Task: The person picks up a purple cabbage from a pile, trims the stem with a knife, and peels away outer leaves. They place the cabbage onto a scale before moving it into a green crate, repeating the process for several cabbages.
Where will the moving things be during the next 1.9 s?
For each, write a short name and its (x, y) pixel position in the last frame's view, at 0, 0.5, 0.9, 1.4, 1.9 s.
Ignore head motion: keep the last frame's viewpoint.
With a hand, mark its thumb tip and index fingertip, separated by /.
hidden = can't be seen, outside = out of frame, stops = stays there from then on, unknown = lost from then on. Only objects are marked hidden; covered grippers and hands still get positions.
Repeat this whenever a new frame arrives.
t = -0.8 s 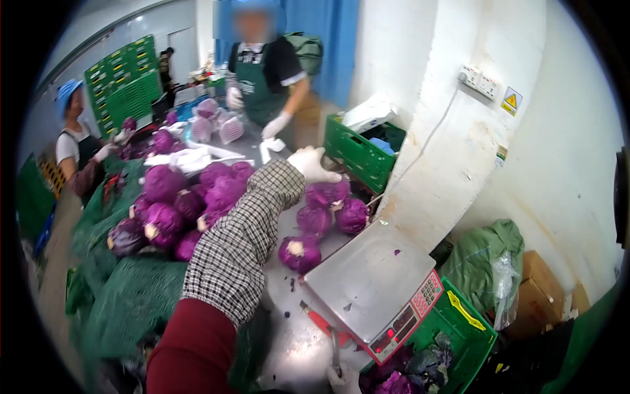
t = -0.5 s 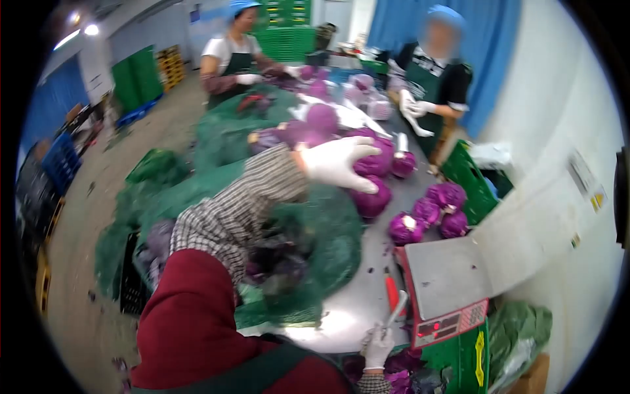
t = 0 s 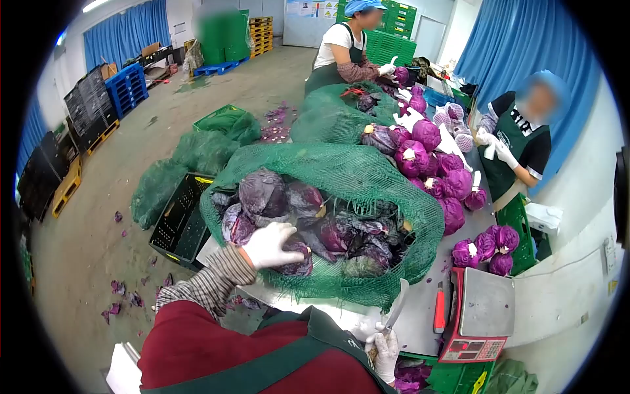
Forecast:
knife with curved steel blade: (395, 310) (397, 306) (402, 309) (406, 306) (397, 281)
left hand: (299, 260)/(293, 228) (307, 278)/(294, 236) (220, 185)/(199, 183) (244, 248)/(244, 249) (296, 294)/(293, 292)
right hand: (378, 334)/(378, 326) (368, 339)/(370, 329) (375, 333)/(375, 331) (373, 340)/(377, 331) (383, 304)/(383, 300)

